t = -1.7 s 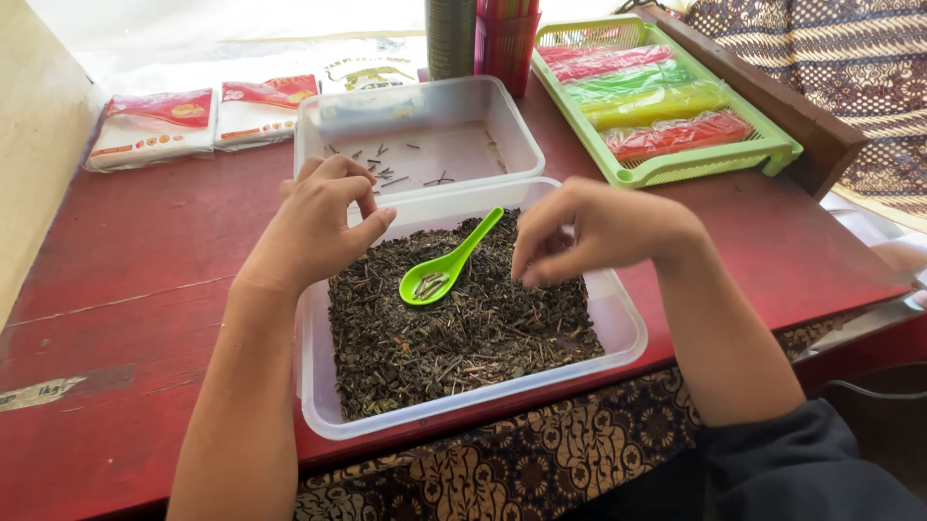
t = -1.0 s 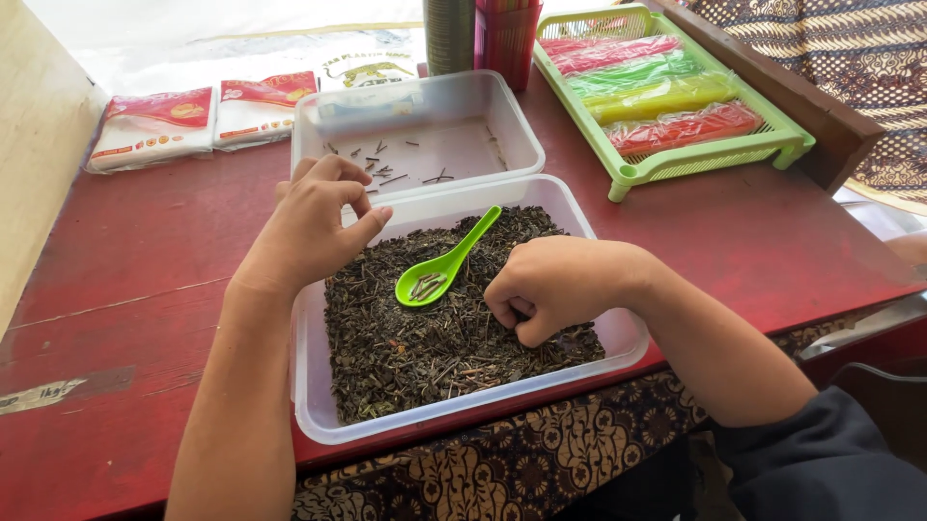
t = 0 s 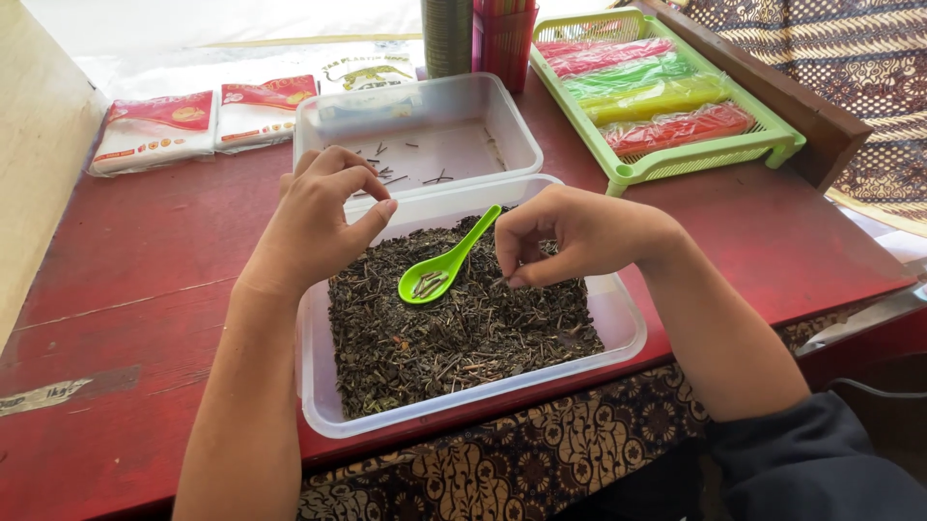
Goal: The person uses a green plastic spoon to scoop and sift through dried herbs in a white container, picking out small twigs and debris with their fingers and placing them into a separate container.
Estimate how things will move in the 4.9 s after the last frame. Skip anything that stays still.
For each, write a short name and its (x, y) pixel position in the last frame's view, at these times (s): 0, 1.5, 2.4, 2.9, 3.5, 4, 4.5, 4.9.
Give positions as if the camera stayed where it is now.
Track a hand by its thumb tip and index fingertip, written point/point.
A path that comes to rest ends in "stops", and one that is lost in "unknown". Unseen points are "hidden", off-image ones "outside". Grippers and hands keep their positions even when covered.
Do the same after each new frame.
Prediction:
right hand: (512, 283)/(506, 279) (517, 196)/(511, 182) (506, 305)/(508, 304) (521, 212)/(529, 228) (500, 203)/(512, 222) (512, 213)/(527, 225) (495, 313)/(488, 312) (497, 291)/(503, 297)

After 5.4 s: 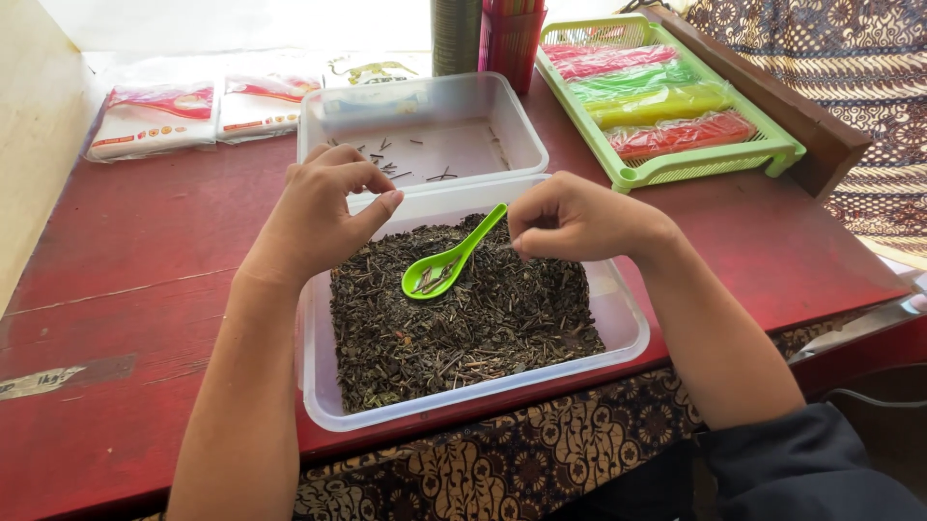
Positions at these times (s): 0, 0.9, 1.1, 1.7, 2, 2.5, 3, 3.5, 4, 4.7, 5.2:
green plastic spoon: (453, 259) (453, 259) (453, 259) (453, 259) (452, 263) (465, 235) (490, 153) (490, 160) (483, 145) (529, 229) (521, 265)
left hand: (400, 198)/(390, 198) (399, 197)/(390, 199) (397, 198)/(387, 200) (399, 199)/(390, 203) (399, 199)/(390, 207) (400, 200)/(390, 205) (393, 197)/(385, 204) (394, 197)/(387, 203) (398, 198)/(389, 204) (396, 201)/(391, 205) (407, 221)/(407, 219)
right hand: (519, 244)/(524, 261) (517, 197)/(523, 218) (532, 191)/(538, 208) (520, 212)/(504, 196) (485, 241)/(469, 231) (500, 208)/(491, 197) (526, 138)/(528, 136) (520, 140)/(517, 142) (526, 123)/(524, 132) (540, 137)/(539, 166) (510, 209)/(515, 223)

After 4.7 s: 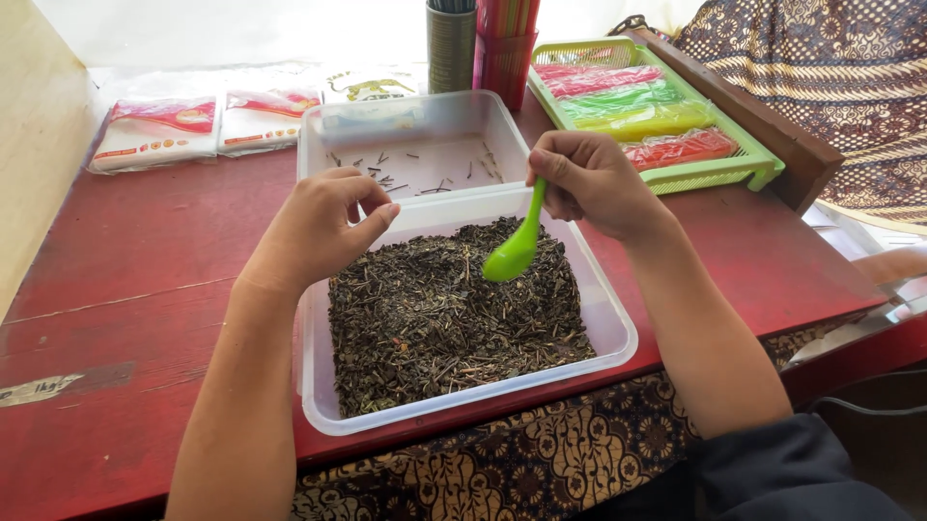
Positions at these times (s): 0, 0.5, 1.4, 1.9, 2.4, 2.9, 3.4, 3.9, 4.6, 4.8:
green plastic spoon: (523, 239) (515, 273) (499, 279) (496, 279) (483, 264) (470, 255) (467, 256) (469, 261) stops
left hand: (395, 212)/(390, 216) (405, 231)/(405, 228) (446, 290)/(449, 280) (442, 280)/(431, 267) (434, 235)/(428, 239) (434, 228)/(415, 233) (430, 211)/(404, 230) (430, 225)/(405, 229) (438, 232)/(425, 235) (445, 251)/(434, 250)
right hand: (533, 151)/(532, 178) (504, 219)/(509, 232) (488, 225)/(492, 239) (490, 233)/(491, 239) (487, 246)/(493, 247) (485, 253)/(494, 250) (491, 239)/(506, 233) (491, 254)/(506, 246) (483, 240)/(491, 239) (474, 244)/(464, 228)

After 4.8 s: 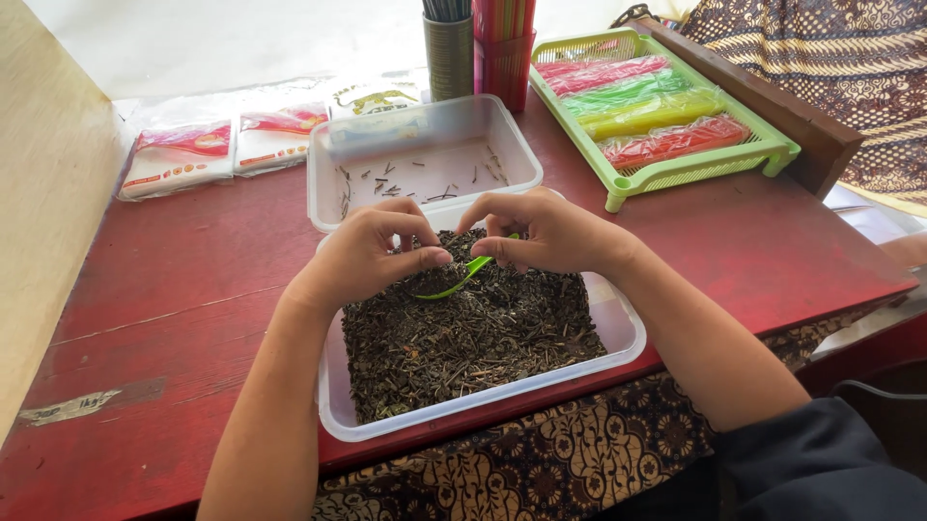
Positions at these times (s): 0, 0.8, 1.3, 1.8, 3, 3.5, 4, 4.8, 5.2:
green plastic spoon: (468, 271) (461, 279) (471, 275) (464, 287) (461, 283) (433, 240) (432, 241) (426, 244) (428, 235)
left hand: (446, 257)/(436, 257) (449, 268)/(444, 258) (447, 308)/(450, 261) (443, 305)/(445, 266) (429, 282)/(445, 270) (417, 252)/(435, 253) (435, 253)/(432, 247) (433, 251)/(436, 236) (424, 230)/(430, 218)
right hand: (473, 249)/(463, 234) (468, 255)/(465, 255) (482, 251)/(489, 251) (488, 263)/(489, 268) (498, 256)/(502, 255) (494, 241)/(504, 239) (511, 233)/(523, 231) (522, 282)/(533, 275) (526, 257)/(540, 256)

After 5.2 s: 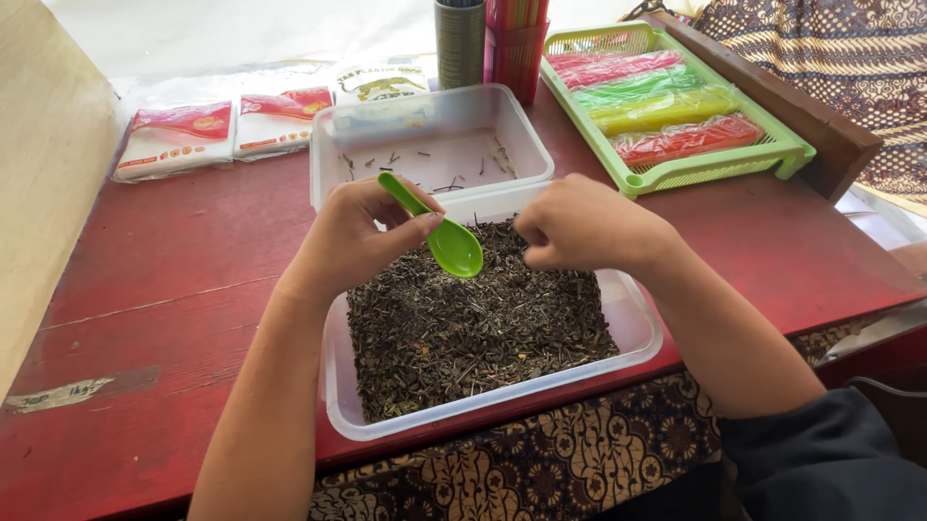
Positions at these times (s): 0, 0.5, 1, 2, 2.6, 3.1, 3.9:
green plastic spoon: (437, 229) (443, 252) (437, 243) (469, 252) (499, 272) (527, 270) (595, 301)
left hand: (434, 224)/(439, 211) (444, 241)/(445, 231) (435, 231)/(432, 225) (459, 253)/(471, 235) (475, 290)/(490, 269) (446, 220)/(452, 224) (433, 211)/(440, 218)
right hand: (536, 254)/(550, 253) (513, 282)/(518, 281) (508, 263)/(532, 273) (477, 265)/(462, 224) (481, 266)/(475, 253) (517, 251)/(515, 242) (569, 289)/(589, 291)

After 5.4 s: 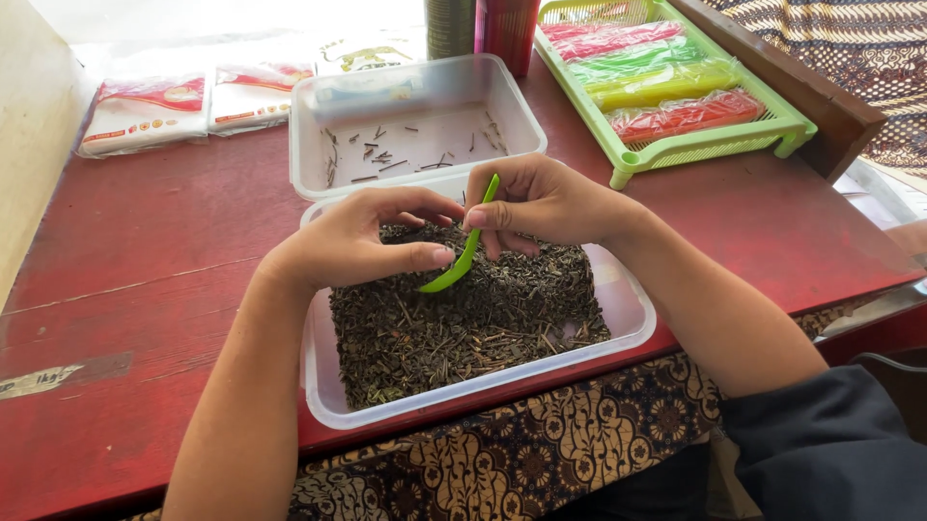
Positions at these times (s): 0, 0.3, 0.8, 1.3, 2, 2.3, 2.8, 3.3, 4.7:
green plastic spoon: (466, 252) (470, 243) (473, 239) (482, 220) (545, 196) (516, 221) (486, 235) (476, 226) (467, 243)
left hand: (452, 260)/(466, 212) (454, 289)/(472, 222) (455, 307)/(474, 234) (437, 291)/(459, 257) (414, 250)/(436, 243) (422, 255)/(427, 257) (427, 247)/(422, 258) (443, 223)/(465, 203) (417, 181)/(451, 252)
right hand: (469, 216)/(469, 224) (474, 209)/(472, 218) (477, 190)/(477, 208) (492, 154)/(499, 176) (527, 169)/(557, 177) (493, 208)/(520, 202) (473, 221)/(488, 227) (465, 223)/(467, 223) (490, 226)/(476, 227)

